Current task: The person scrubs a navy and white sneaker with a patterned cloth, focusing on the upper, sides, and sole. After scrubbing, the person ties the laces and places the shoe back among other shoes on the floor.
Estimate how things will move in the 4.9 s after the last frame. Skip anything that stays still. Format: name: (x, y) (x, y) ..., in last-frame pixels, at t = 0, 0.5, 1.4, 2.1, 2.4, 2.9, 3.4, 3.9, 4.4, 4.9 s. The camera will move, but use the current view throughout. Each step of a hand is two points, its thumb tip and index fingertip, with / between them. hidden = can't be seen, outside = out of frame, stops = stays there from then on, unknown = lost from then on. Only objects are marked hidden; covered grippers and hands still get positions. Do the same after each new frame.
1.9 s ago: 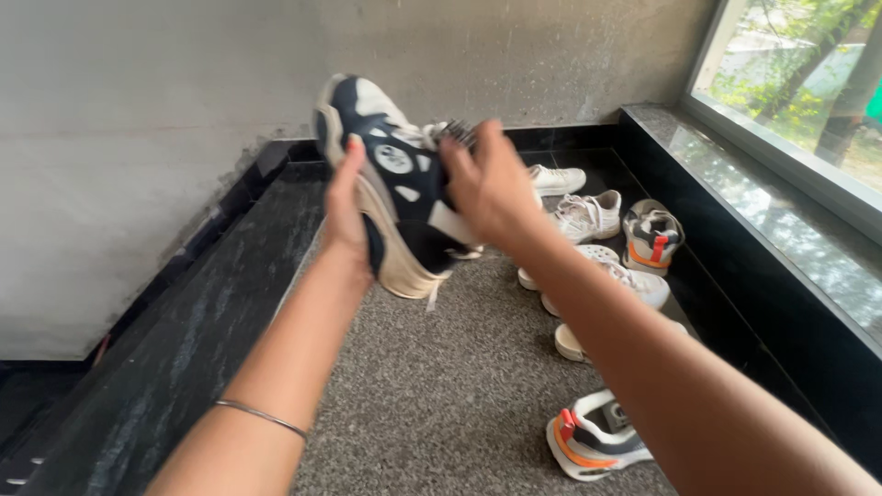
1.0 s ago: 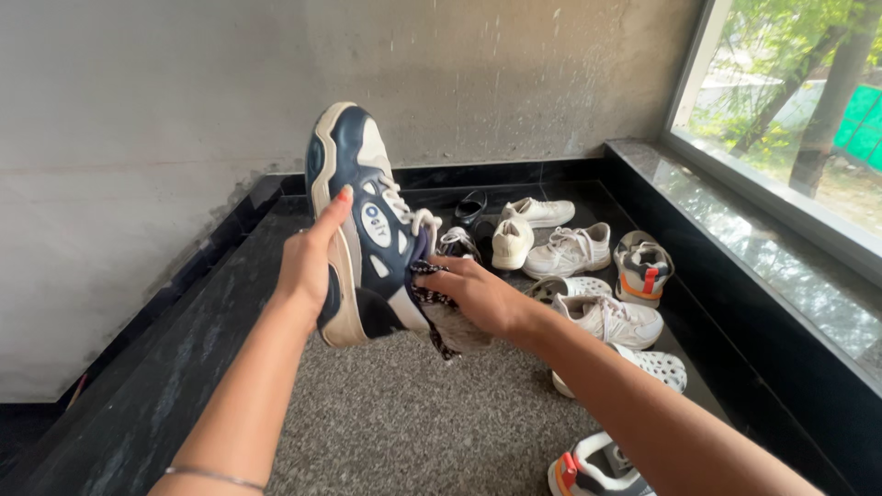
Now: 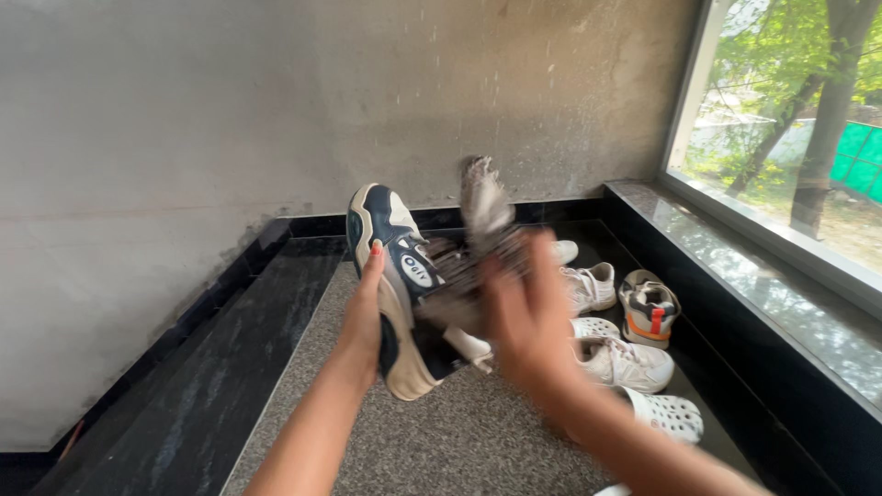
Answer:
navy and white sneaker: (408, 287) (479, 325) (496, 310) (543, 359) (545, 372) (484, 358) (481, 358) (481, 358) (484, 353) (475, 350)
black and white patterned cloth: (482, 248) (436, 212) (482, 174) (547, 223) (500, 235) (462, 250) (469, 232) (477, 239) (477, 205) (467, 221)
left hand: (375, 249)/(392, 271) (446, 253)/(466, 312) (472, 255)/(469, 337) (543, 303)/(523, 381) (533, 304)/(530, 320) (463, 269)/(477, 274) (445, 239)/(461, 246) (480, 284)/(481, 261) (452, 252)/(485, 262) (465, 267)/(482, 266)
right hand: (484, 275)/(492, 250) (463, 198)/(452, 173) (499, 186)/(501, 167) (561, 200)/(558, 204) (520, 219)/(514, 228) (476, 251)/(488, 239) (466, 246)/(481, 243) (497, 226)/(501, 237) (487, 195)/(489, 197) (471, 203)/(485, 206)

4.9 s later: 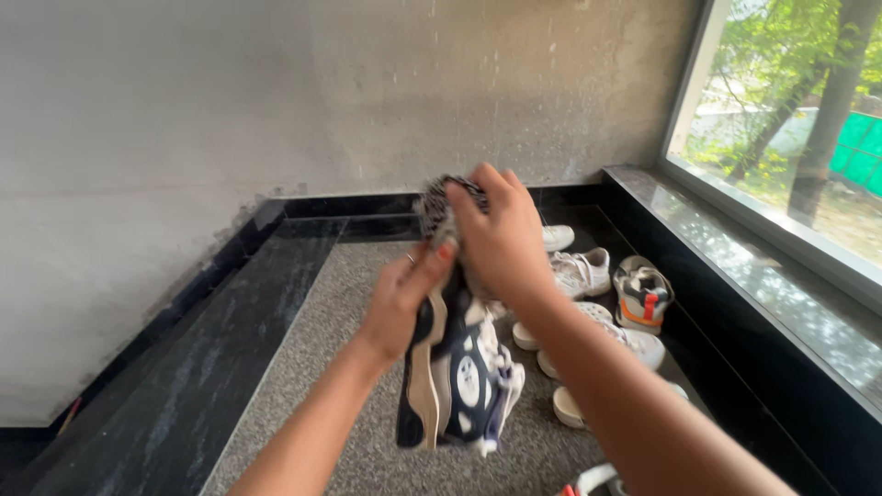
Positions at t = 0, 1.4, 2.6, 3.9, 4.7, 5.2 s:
navy and white sneaker: (455, 338) (464, 332) (460, 331) (411, 373) (417, 353) (316, 284)
black and white patterned cloth: (448, 207) (497, 239) (493, 221) (404, 223) (430, 227) (395, 339)
left hand: (443, 254)/(464, 253) (417, 234)/(467, 236) (406, 237)/(411, 261) (358, 243)/(381, 296) (365, 222)/(387, 276) (241, 206)/(280, 243)
right hand: (451, 188)/(466, 192) (476, 210)/(481, 218) (499, 215)/(506, 219) (400, 210)/(421, 205) (430, 212)/(451, 213) (366, 354)/(410, 314)

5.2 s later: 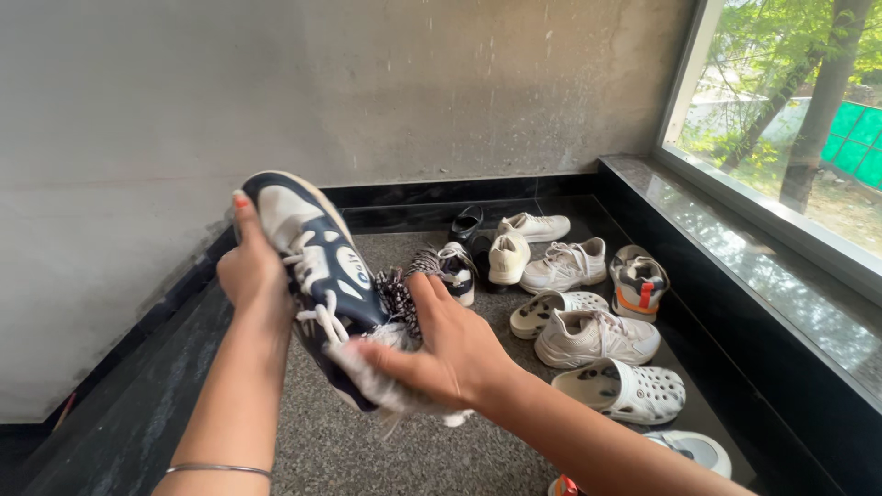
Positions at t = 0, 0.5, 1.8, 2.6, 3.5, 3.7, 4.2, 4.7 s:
navy and white sneaker: (317, 276) (413, 263) (373, 187) (351, 291) (335, 242) (356, 248) (299, 231) (353, 209)
black and white patterned cloth: (400, 331) (474, 286) (257, 236) (372, 182) (392, 198) (406, 180) (370, 242) (444, 259)
left hand: (239, 195)/(280, 234) (394, 232)/(383, 274) (343, 255)/(409, 267) (356, 270)/(419, 307) (370, 229)/(410, 238) (371, 232)/(418, 239) (362, 202)/(402, 206) (350, 212)/(388, 212)
right hand: (372, 345)/(414, 305) (452, 250)/(458, 258) (273, 322)/(274, 281) (377, 188)/(397, 202) (388, 151)/(410, 160) (401, 141)/(428, 148) (368, 227)/(397, 228) (463, 228)/(436, 227)

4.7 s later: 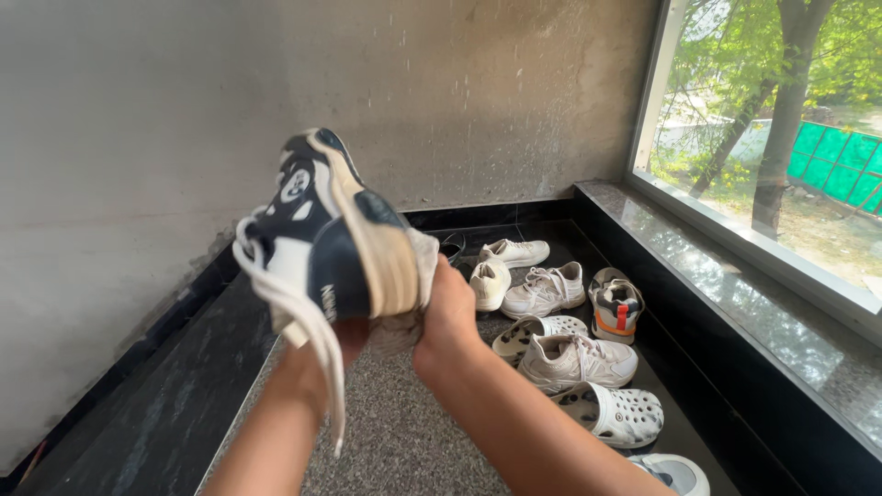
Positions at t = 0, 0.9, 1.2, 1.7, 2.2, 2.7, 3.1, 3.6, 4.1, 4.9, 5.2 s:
navy and white sneaker: (331, 237) (374, 294) (414, 341) (391, 323) (411, 349) (360, 289) (405, 337) (377, 305) (383, 272) (416, 344) (454, 374)
black and white patterned cloth: (418, 282) (436, 248) (442, 260) (412, 278) (476, 235) (430, 298) (484, 250) (440, 299) (385, 268) (454, 263) (503, 275)
left hand: (327, 240)/(364, 239) (339, 259)/(337, 277) (408, 291)/(415, 331) (368, 281)/(403, 288) (401, 295)/(423, 325) (315, 246)/(351, 252) (385, 277)/(414, 306) (340, 250)/(356, 289) (376, 267)/(375, 266) (439, 328)/(408, 332) (460, 387)/(432, 385)
right hand: (434, 253)/(409, 253) (422, 215)/(421, 229) (425, 226)/(431, 237) (399, 250)/(416, 249) (480, 231)/(479, 237) (429, 269)/(401, 286) (487, 237)/(461, 247) (445, 300)/(432, 308) (396, 262)/(423, 250) (459, 265)/(486, 254) (502, 255)/(530, 235)

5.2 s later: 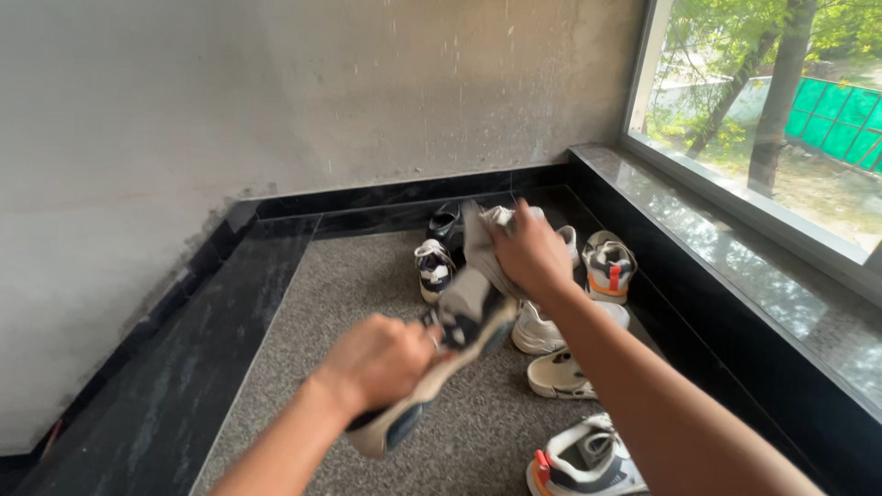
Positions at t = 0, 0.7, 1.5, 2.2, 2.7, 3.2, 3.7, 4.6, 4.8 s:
navy and white sneaker: (441, 338) (407, 337) (405, 323) (329, 444) (335, 470) (327, 465) (331, 425) (360, 443) (366, 452)
black and white patterned cloth: (489, 241) (432, 255) (439, 246) (460, 408) (456, 400) stops
left hand: (447, 350)/(419, 349) (399, 341)/(390, 346) (411, 296)/(397, 308) (333, 400)/(315, 410) (320, 430)/(316, 448) (309, 432)/(301, 440) (286, 424)/(280, 425) (344, 450)/(341, 431) (347, 459)/(343, 430)
right hand: (488, 220)/(516, 200) (440, 261)/(452, 229) (438, 248)/(452, 242) (437, 393)/(452, 381) (397, 423)/(406, 393) (339, 399)/(341, 403) (413, 378)/(416, 392) (392, 444)/(398, 460) (398, 459)/(403, 472)

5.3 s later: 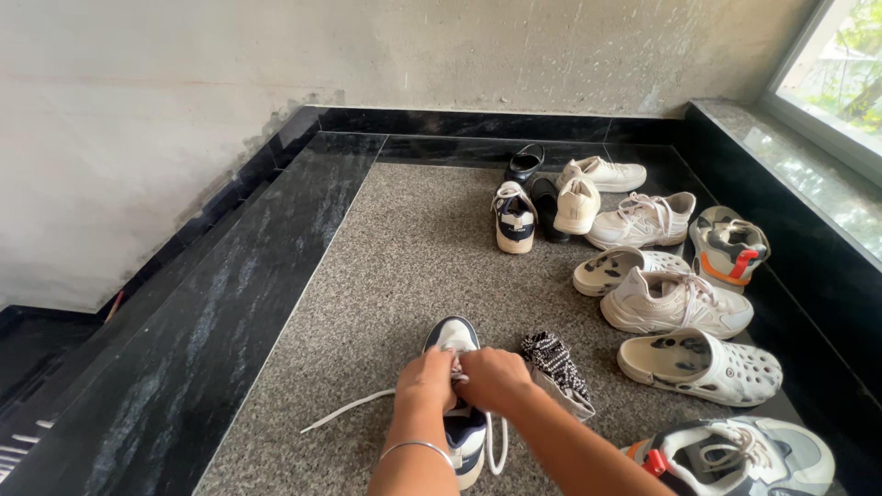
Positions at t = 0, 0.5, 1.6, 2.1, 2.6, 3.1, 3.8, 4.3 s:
left hand: (444, 396)/(451, 364) (448, 417)/(433, 390) (437, 355)/(442, 364) (458, 340)/(456, 359) (466, 365)/(457, 370) (450, 361)/(450, 358) (460, 367)/(454, 373) (462, 366)/(449, 385)
right hand: (454, 390)/(470, 376) (476, 390)/(482, 392) (478, 366)/(481, 385) (472, 354)/(464, 359) (469, 367)/(467, 366) (460, 375)/(457, 371) (466, 357)/(459, 372) (457, 370)/(461, 383)

